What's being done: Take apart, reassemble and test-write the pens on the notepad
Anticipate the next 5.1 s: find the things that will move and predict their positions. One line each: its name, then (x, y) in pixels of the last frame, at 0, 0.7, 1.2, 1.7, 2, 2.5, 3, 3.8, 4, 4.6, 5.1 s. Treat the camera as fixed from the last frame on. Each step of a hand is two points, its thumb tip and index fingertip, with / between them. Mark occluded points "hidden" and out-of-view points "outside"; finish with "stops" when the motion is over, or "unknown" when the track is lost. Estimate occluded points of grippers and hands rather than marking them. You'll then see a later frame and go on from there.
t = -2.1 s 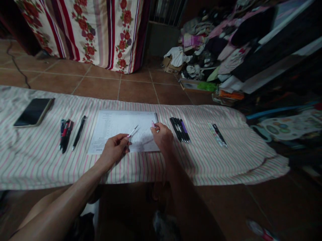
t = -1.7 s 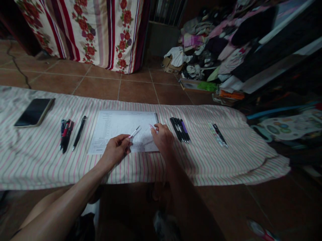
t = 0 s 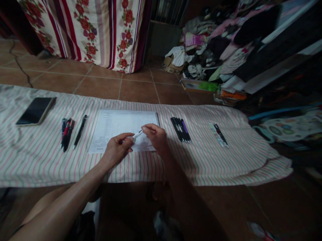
pink pen section with white ink refill: (136, 135) (137, 135) (130, 135) (128, 134) (128, 134) (129, 135) (130, 135) (134, 137) stops
left hand: (135, 139)/(135, 137) (134, 140)/(133, 140) (127, 138)/(127, 138) (126, 137)/(126, 138) (126, 138)/(126, 138) (128, 139)/(127, 139) (128, 140)/(128, 139) (131, 140)/(131, 141) (131, 141)/(132, 143) (131, 143)/(132, 143) (132, 144)/(133, 142)
right hand: (143, 128)/(142, 130) (146, 126)/(145, 127) (144, 128)/(142, 129) (139, 129)/(138, 130) (141, 129)/(140, 131) (146, 128)/(143, 127) (162, 128)/(159, 125) (140, 136)/(139, 131) (139, 135)/(137, 131) (135, 140)/(134, 132) (134, 139)/(134, 131)

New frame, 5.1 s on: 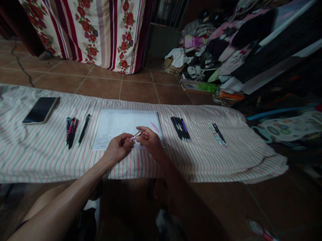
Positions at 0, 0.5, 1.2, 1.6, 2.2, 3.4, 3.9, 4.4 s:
pink pen section with white ink refill: (135, 136) (136, 136) (129, 130) (128, 131) (130, 132) (137, 132) (139, 134) (140, 134)
small metal pen spring: (141, 130) (141, 130) (141, 130) (141, 130) (140, 130) (152, 126) (149, 127) (147, 129)
left hand: (134, 141)/(135, 140) (135, 141)/(135, 140) (129, 134)/(128, 134) (128, 135)/(126, 135) (130, 136)/(128, 136) (138, 137)/(135, 137) (139, 137)/(137, 138) (138, 138)/(137, 139)
right hand: (136, 137)/(136, 129) (135, 137)/(136, 129) (149, 129)/(146, 126) (143, 131)/(139, 128) (143, 131)/(140, 131) (152, 126)/(151, 124) (151, 127)/(151, 125) (148, 127)/(148, 126)

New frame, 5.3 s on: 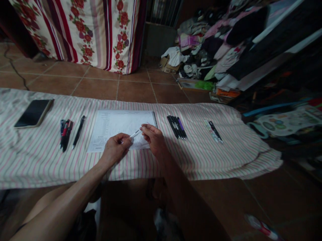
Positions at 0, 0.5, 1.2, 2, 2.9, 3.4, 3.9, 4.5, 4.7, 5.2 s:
right hand: (142, 127)/(142, 126) (141, 128)/(141, 126) (139, 129)/(139, 127) (136, 131)/(136, 129) (137, 131)/(137, 129) (143, 127)/(143, 124) (155, 127)/(151, 125) (151, 129)/(150, 125) (152, 129)/(151, 125) (149, 123)/(149, 122)

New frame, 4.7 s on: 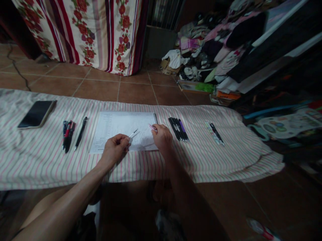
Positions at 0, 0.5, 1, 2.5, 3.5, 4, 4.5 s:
pink pen barrel: (153, 128) (152, 126) (150, 125) (147, 126) (147, 125) (146, 126) (144, 126)
right hand: (154, 131)/(152, 127) (151, 125)/(151, 124) (149, 126)/(149, 126) (147, 127)/(146, 126) (146, 127)/(146, 126) (145, 127)/(145, 126) (144, 128)/(144, 127)

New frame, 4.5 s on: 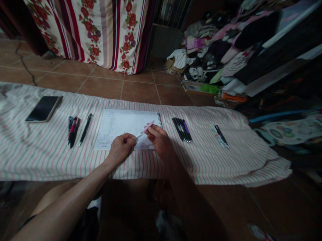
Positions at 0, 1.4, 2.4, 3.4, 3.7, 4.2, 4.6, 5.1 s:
pink pen barrel: (149, 125) (143, 130) (142, 131) stops
pink pen section with white ink refill: (140, 135) (137, 137) stops
right hand: (148, 127)/(148, 126) (141, 132)/(141, 129) (139, 132)/(141, 133) (139, 129)/(137, 128) (140, 130)/(139, 130) (140, 129)/(137, 128) (138, 131)/(139, 133) (141, 130)/(139, 130)

